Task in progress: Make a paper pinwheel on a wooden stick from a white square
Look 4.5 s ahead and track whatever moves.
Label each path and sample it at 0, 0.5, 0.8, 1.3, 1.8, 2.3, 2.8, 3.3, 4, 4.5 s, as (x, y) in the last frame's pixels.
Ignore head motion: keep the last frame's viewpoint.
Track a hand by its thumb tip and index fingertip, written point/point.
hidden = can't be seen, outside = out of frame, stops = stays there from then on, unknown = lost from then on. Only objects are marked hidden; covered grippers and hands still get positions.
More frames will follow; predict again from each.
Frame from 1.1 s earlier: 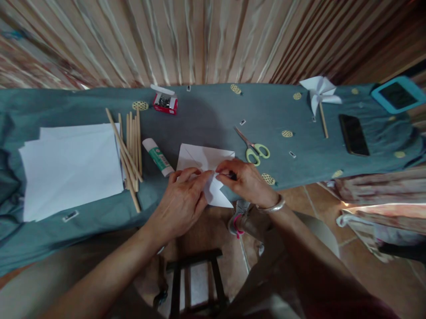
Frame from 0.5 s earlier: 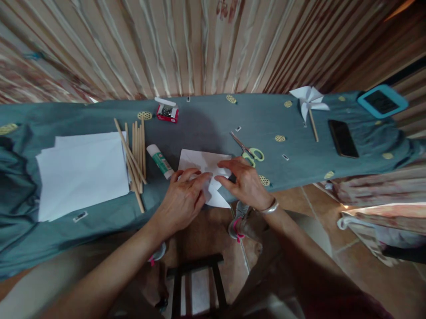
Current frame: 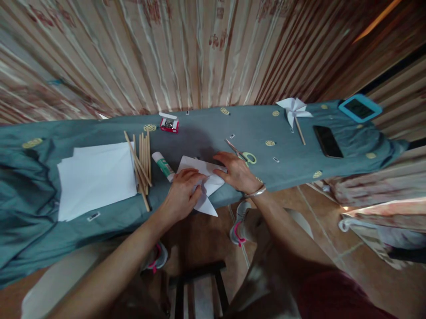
partly folded white paper pinwheel: (202, 182) (204, 183) (216, 158) (210, 169) (211, 171) (211, 170) (211, 170) (210, 169) stops
left hand: (199, 186)/(208, 180) (192, 179)/(200, 167) (190, 175)/(195, 159) (191, 170)/(198, 156) (207, 180)/(213, 174) (208, 181)/(215, 177) (209, 181)/(216, 177) (209, 182)/(215, 179) (210, 182)/(214, 176) (194, 172)/(201, 167)
right hand: (214, 170)/(211, 159) (221, 168)/(217, 162) (235, 162)/(236, 158) (230, 175)/(231, 182) (232, 195)/(219, 178) (228, 197)/(219, 180) (227, 188)/(220, 180) (224, 179)/(219, 176) (218, 171)/(214, 173) (215, 168)/(213, 160)

